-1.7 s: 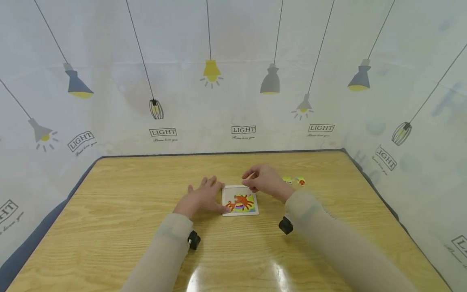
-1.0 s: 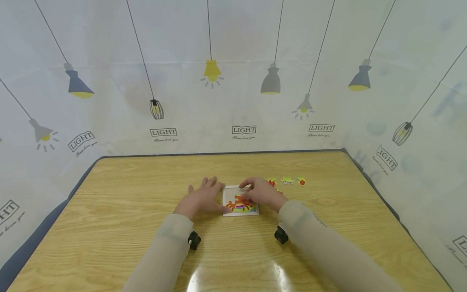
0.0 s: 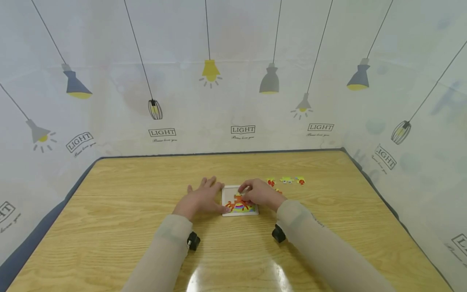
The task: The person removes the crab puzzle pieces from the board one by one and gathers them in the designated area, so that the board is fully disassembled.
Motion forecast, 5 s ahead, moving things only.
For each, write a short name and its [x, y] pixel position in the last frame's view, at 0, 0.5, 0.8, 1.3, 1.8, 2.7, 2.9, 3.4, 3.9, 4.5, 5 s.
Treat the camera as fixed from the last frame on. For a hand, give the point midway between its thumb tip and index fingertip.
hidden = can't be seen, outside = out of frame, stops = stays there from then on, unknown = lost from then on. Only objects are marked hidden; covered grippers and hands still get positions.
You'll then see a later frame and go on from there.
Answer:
orange crab body puzzle piece: [239, 198] [238, 197] [239, 198] [238, 198] [238, 196] [284, 170] [289, 173] [292, 188] [291, 193] stops
right hand: [240, 193] [241, 192] [240, 193] [239, 195] [240, 194] [283, 171] [288, 174] [291, 187] [290, 191] stops

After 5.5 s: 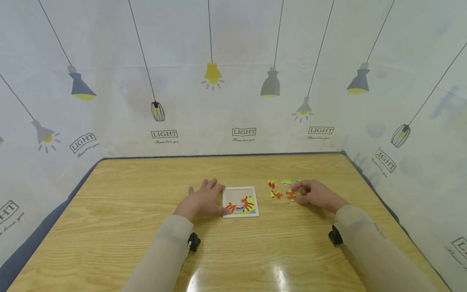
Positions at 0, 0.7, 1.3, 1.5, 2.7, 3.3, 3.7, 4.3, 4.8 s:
right hand: [291, 193] [260, 185] [251, 200] stops

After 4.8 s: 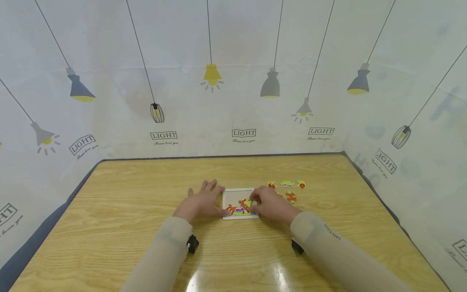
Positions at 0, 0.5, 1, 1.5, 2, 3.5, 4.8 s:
yellow and orange puzzle piece: [245, 204] [245, 204] [247, 202] [267, 186] [289, 183] [305, 198] hidden
right hand: [248, 203] [249, 203] [251, 200] [267, 186] [285, 180] [306, 195] [266, 184]

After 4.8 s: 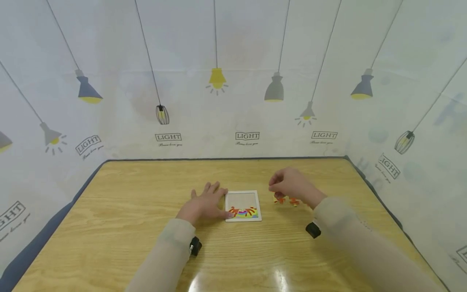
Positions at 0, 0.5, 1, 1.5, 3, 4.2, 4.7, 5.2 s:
red-striped crab leg puzzle piece: [233, 212] [233, 212] [233, 212] [233, 212] [234, 212] [235, 210] [235, 210] [248, 194]
right hand: [269, 187] [246, 207] [246, 211] [247, 212] [236, 211] [237, 205] [234, 210] [249, 194]

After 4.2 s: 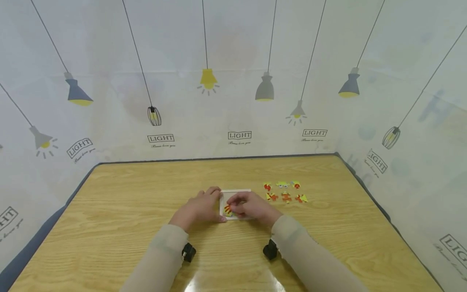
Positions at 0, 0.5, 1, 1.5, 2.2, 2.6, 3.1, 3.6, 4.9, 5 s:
red-striped crab leg puzzle piece: [228, 208] [229, 208] [241, 192] [274, 205] [274, 209] [274, 208] hidden hidden hidden hidden
right hand: [230, 204] [227, 208] [242, 192] [274, 205] [274, 209] [271, 205] [243, 204] [237, 207] stops

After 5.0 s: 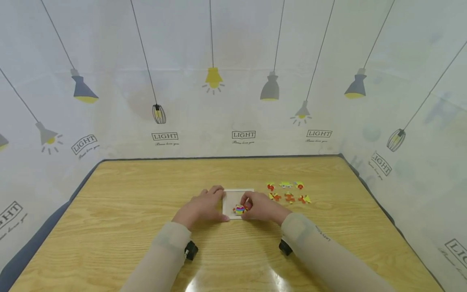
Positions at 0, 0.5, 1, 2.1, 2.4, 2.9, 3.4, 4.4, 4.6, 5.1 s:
rainbow-striped puzzle piece: [239, 211] [239, 212] [242, 209] [288, 191] [291, 197] [294, 208] stops
right hand: [242, 209] [241, 210] [244, 207] [285, 192] [290, 198] [292, 206] [291, 210] [291, 209] [290, 206] [262, 196]

